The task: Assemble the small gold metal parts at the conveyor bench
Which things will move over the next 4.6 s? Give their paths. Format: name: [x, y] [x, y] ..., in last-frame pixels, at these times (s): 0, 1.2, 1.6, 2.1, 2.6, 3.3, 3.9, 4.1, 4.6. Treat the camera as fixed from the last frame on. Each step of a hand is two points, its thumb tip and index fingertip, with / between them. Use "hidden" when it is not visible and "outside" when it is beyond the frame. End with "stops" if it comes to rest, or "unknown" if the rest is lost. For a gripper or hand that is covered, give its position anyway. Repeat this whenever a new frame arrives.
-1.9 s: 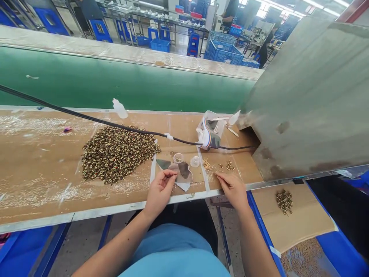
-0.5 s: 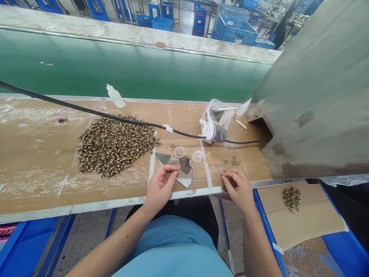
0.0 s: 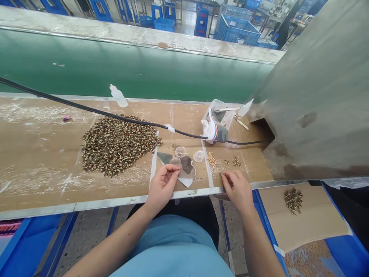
small gold metal part: [179, 169] [205, 182] [206, 182] [207, 183] [207, 184] [205, 186] stops
tiny gold insert: [221, 173] [208, 180] [209, 180] [210, 182] [209, 184] [208, 185] stops
left hand: [179, 171]/[178, 170] [206, 183]/[200, 183] [206, 182]/[201, 183] [207, 183]/[202, 184] [209, 184]/[204, 183] [209, 187]/[202, 185] [209, 188]/[202, 187] [208, 190]/[203, 188] [205, 191]/[201, 189]
right hand: [224, 175]/[221, 175] [209, 182]/[208, 183] [211, 183]/[209, 182] [212, 184]/[210, 184] [213, 187]/[210, 186] [211, 186]/[208, 187] [211, 188]/[209, 189] stops

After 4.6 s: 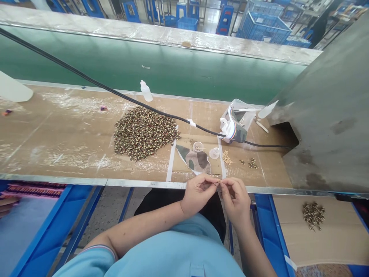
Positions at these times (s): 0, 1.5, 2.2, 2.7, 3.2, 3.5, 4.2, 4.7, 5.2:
small gold metal part: [219, 182] [211, 175] [212, 176] [213, 177] [213, 175] [204, 169] [190, 164] [191, 163] [191, 167]
tiny gold insert: [220, 182] [214, 176] [214, 176] [215, 177] [218, 175] [221, 167] [218, 150] [217, 149] [202, 164]
left hand: [220, 186]/[216, 183] [214, 176]/[207, 176] [214, 178]/[208, 177] [215, 179]/[209, 178] [214, 176]/[208, 176] [204, 168]/[200, 169] [192, 165]/[188, 165] [192, 164]/[189, 164] [192, 166]/[193, 165]
right hand: [223, 183]/[220, 184] [217, 178]/[215, 179] [218, 178]/[215, 179] [219, 178]/[216, 181] [222, 177]/[219, 179] [224, 168]/[222, 169] [220, 152]/[220, 154] [221, 151]/[219, 154] [206, 163]/[204, 165]

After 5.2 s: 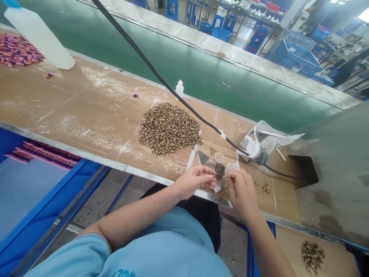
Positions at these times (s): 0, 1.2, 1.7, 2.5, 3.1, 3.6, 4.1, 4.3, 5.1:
small gold metal part: [214, 177] [214, 180] [214, 180] [215, 185] [245, 188] [262, 191] hidden hidden hidden
tiny gold insert: [224, 177] [215, 180] [216, 180] hidden hidden hidden hidden hidden hidden
left hand: [217, 177]/[214, 175] [218, 181]/[211, 178] [218, 180]/[211, 177] [217, 187]/[213, 186] [220, 189]/[216, 184] [222, 188]/[218, 187] [223, 183]/[216, 183] [221, 181]/[214, 181] [219, 183]/[213, 181]
right hand: [229, 178]/[225, 178] [219, 181]/[216, 184] [223, 187]/[217, 179] [220, 191]/[217, 188] [245, 189]/[242, 190] [264, 192]/[261, 192] [249, 190]/[245, 188] stops

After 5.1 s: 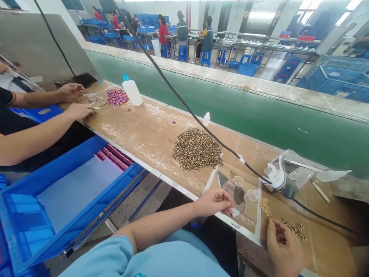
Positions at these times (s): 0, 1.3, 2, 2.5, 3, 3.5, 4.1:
small gold metal part: hidden hidden [211, 168] [226, 184] [240, 199] [241, 203] [240, 203]
left hand: [235, 203]/[230, 202] [210, 171]/[213, 174] [211, 167]/[210, 166] [228, 183]/[224, 183] [243, 200]/[239, 201] [243, 206]/[240, 204] [244, 204]/[238, 202]
right hand: [271, 220]/[270, 221] [241, 208]/[239, 214] [243, 212]/[240, 210] [241, 211]/[240, 210] [275, 222]/[271, 224] [272, 215]/[267, 218] [271, 219]/[265, 219]

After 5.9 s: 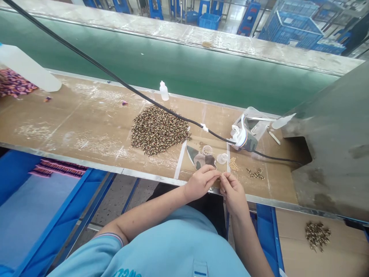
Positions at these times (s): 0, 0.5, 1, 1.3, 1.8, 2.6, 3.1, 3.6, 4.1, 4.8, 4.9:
small gold metal part: [220, 174] [220, 177] [220, 178] [220, 178] [221, 179] [219, 179] [219, 179] [218, 178] [218, 177] [207, 169] [207, 169]
tiny gold insert: [222, 174] [222, 177] [222, 178] [222, 179] [223, 180] [221, 181] [220, 180] [220, 180] [220, 178] [225, 168] [226, 166]
left hand: [217, 176]/[223, 175] [222, 177]/[220, 178] [223, 178]/[220, 180] [222, 179]/[220, 181] [222, 181]/[220, 182] [215, 179]/[220, 182] [215, 179]/[219, 181] [215, 179]/[219, 181] [214, 178]/[217, 180] [209, 170]/[206, 167] [209, 171]/[206, 168]
right hand: [221, 175]/[220, 178] [224, 180]/[222, 181] [224, 181]/[221, 181] [224, 182]/[220, 182] [224, 182]/[222, 183] [222, 183]/[220, 182] [222, 183]/[220, 182] [222, 181]/[220, 183] [222, 180]/[221, 181] [226, 170]/[225, 171] [228, 168]/[226, 169]

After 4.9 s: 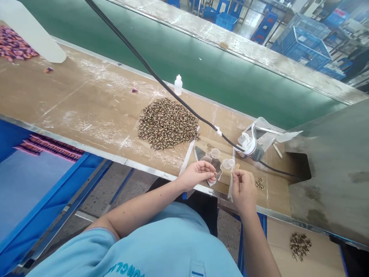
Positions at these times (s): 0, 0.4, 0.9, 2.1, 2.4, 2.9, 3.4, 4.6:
tiny gold insert: [233, 172] [236, 164] [234, 162] [233, 162] [235, 167] [217, 176] [216, 177] hidden
right hand: [235, 174]/[232, 175] [238, 165]/[236, 168] [236, 162]/[236, 166] [236, 162]/[237, 166] [237, 168]/[235, 171] [221, 176]/[219, 180] [220, 177]/[218, 180] [219, 186]/[216, 176]

